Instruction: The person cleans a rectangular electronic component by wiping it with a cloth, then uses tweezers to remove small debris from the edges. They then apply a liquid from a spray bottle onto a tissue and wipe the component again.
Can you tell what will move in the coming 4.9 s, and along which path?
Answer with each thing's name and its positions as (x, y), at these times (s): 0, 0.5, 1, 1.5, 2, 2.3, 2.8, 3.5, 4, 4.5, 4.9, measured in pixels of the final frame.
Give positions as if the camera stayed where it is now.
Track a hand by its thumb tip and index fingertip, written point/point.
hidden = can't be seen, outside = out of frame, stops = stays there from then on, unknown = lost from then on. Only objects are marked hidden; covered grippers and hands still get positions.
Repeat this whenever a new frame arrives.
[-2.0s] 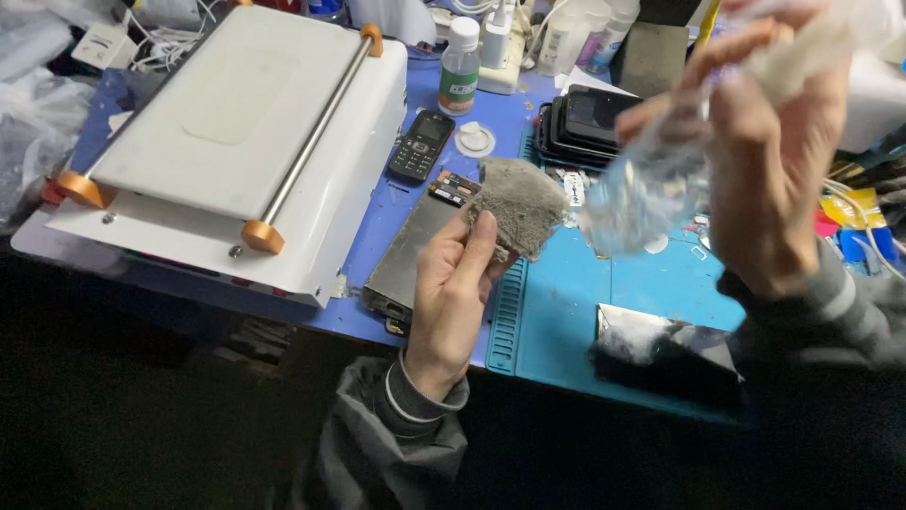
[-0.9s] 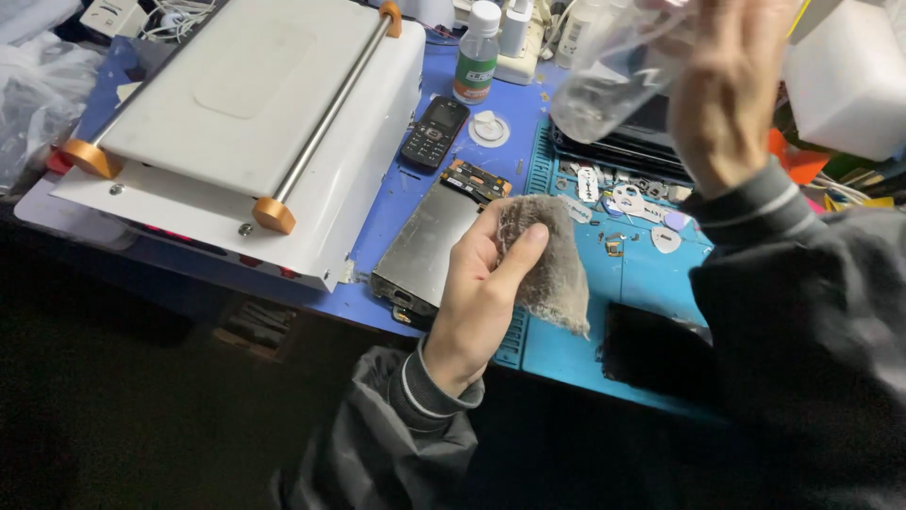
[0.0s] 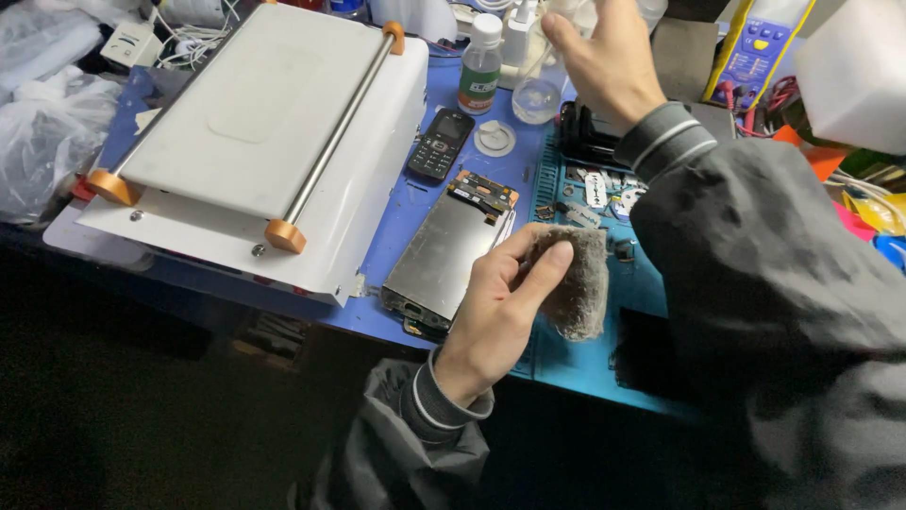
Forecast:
gray cleaning cloth: (573, 280) (665, 333) (751, 337) (682, 341) (648, 353) (664, 356) (646, 367) (674, 367) (646, 367) stops
left hand: (567, 253)/(591, 246) (640, 311)/(652, 275) (662, 405)/(667, 284) (662, 437)/(658, 288) (634, 419)/(647, 290) (641, 424)/(646, 295) (638, 400)/(645, 316) (641, 419)/(644, 315) (635, 388)/(642, 319) (635, 387)/(645, 317) (643, 391)/(644, 318)
right hand: (549, 20)/outside (658, 321)/(650, 292) (768, 353)/(781, 347) (708, 402)/(680, 355) (668, 412)/(645, 370) (694, 418)/(667, 374) (662, 419)/(634, 379) (706, 428)/(676, 383) (657, 423)/(631, 383) (659, 421)/(631, 380) (664, 419)/(636, 380)

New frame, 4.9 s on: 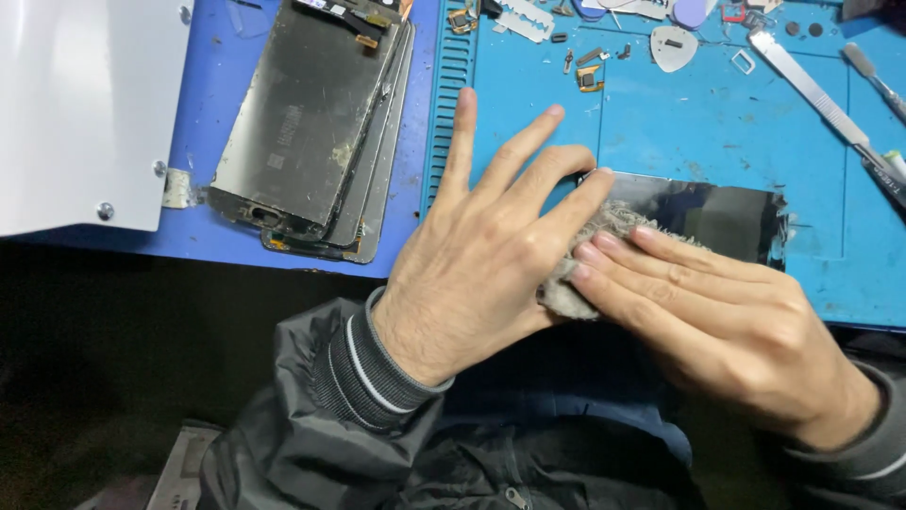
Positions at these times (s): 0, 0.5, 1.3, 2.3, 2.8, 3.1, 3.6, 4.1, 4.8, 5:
gray cleaning cloth: (595, 252) (613, 253) (603, 237) (676, 248) (670, 251) (632, 261) (682, 234) (612, 229) (647, 237) (693, 239)
left hand: (591, 281)/(603, 175) (597, 306)/(605, 170) (626, 333)/(632, 134) (603, 347)/(635, 128) (601, 344)/(634, 126) (584, 336)/(626, 133) (602, 339)/(636, 132) (614, 327)/(649, 115) (619, 321)/(638, 122) (617, 319)/(640, 117)
right hand: (614, 321)/(581, 271) (650, 335)/(619, 273) (612, 317)/(590, 257) (724, 333)/(694, 266) (709, 341)/(683, 269) (683, 344)/(648, 281) (731, 319)/(704, 246) (617, 308)/(607, 249) (678, 316)/(656, 261) (728, 314)/(708, 257)

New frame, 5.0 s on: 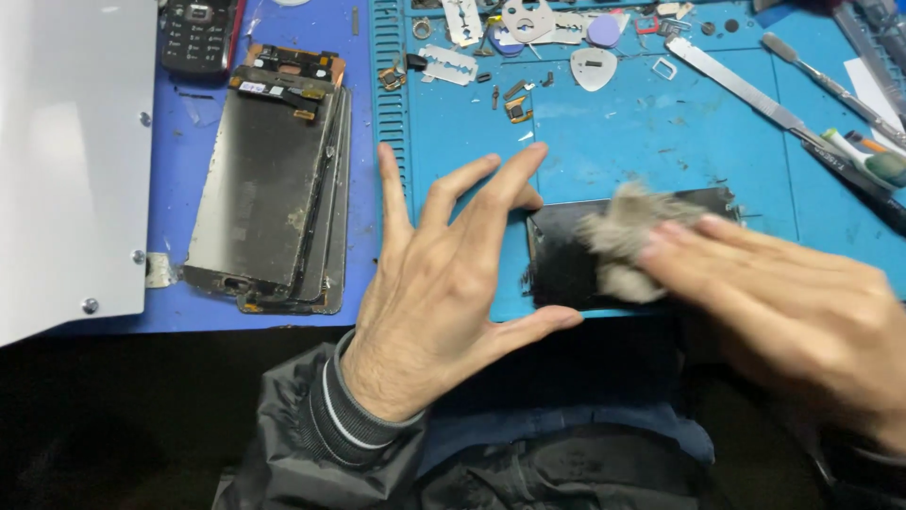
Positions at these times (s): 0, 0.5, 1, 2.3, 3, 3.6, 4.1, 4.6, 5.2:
gray cleaning cloth: (631, 238) (566, 242) (573, 261) (550, 259) (564, 273) (555, 280) (542, 269) (621, 261) (549, 263)
left hand: (574, 326)/(532, 147) (565, 334)/(523, 144) (551, 327)/(532, 149) (540, 319)/(548, 151) (559, 334)/(538, 151) (550, 333)/(534, 155) (551, 330)/(536, 157) (551, 336)/(538, 169) (548, 331)/(549, 162)
right hand: (681, 305)/(645, 254) (612, 311)/(575, 259) (631, 328)/(586, 275) (583, 334)/(548, 277) (619, 346)/(581, 291) (605, 350)/(564, 294) (587, 345)/(542, 290) (692, 349)/(638, 272) (591, 322)/(555, 276)

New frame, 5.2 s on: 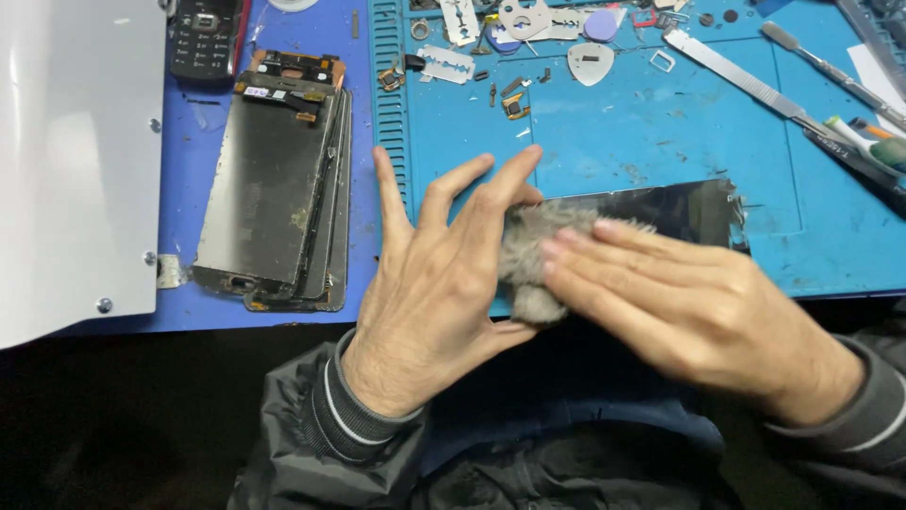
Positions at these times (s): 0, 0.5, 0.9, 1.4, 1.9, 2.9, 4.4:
gray cleaning cloth: (539, 255) (592, 248) (596, 269) (552, 230) (580, 201) (688, 270) (808, 236)
left hand: (541, 323)/(534, 153) (545, 334)/(527, 163) (547, 335)/(527, 164) (576, 333)/(522, 159) (575, 331)/(515, 140) (587, 354)/(532, 147) (563, 254)/(535, 212)
right hand: (583, 313)/(546, 268) (650, 317)/(607, 271) (658, 347)/(611, 284) (587, 289)/(560, 250) (631, 253)/(593, 216) (786, 287)/(745, 240) (782, 261)/(787, 236)

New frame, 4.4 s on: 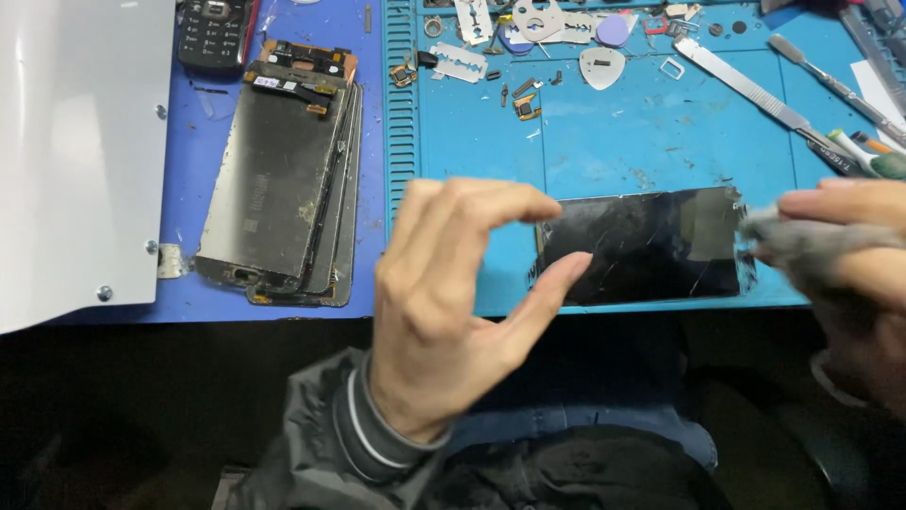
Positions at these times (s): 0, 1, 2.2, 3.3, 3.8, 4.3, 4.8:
gray cleaning cloth: (807, 248) (563, 218) (588, 219) (606, 227) (565, 223) (578, 200) (608, 213)
left hand: (575, 258)/(551, 215) (568, 315)/(533, 151) (572, 312)/(535, 138) (585, 313)/(535, 130) (568, 312)/(545, 141) (578, 317)/(542, 137) (583, 316)/(540, 140)
right hand: (781, 271)/(787, 247) (587, 282)/(564, 237) (614, 297)/(591, 226) (652, 315)/(615, 242) (592, 305)/(576, 244) (604, 264)/(587, 211) (643, 287)/(615, 224)

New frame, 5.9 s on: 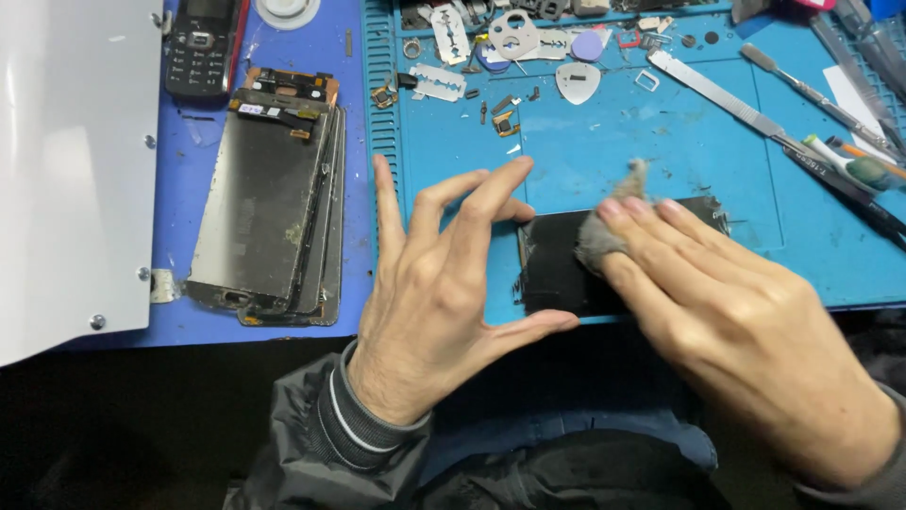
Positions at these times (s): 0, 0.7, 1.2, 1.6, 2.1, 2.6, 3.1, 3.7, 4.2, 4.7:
gray cleaning cloth: (603, 227) (605, 227) (561, 223) (562, 258) (532, 228) (528, 216) (537, 234) (528, 224) (560, 259) (538, 228)
left hand: (569, 323)/(519, 158) (571, 328)/(518, 162) (565, 329)/(526, 161) (567, 338)/(501, 151) (564, 334)/(485, 144) (563, 337)/(504, 155) (559, 338)/(503, 156) (558, 335)/(505, 155) (570, 338)/(511, 153) (566, 339)/(514, 160)
right hand: (641, 307)/(612, 236) (635, 296)/(616, 237) (584, 293)/(568, 235) (596, 336)/(571, 279) (565, 309)/(542, 246) (556, 278)/(537, 230) (565, 308)/(548, 252) (553, 296)/(535, 239) (604, 343)/(575, 276) (572, 315)/(557, 258)

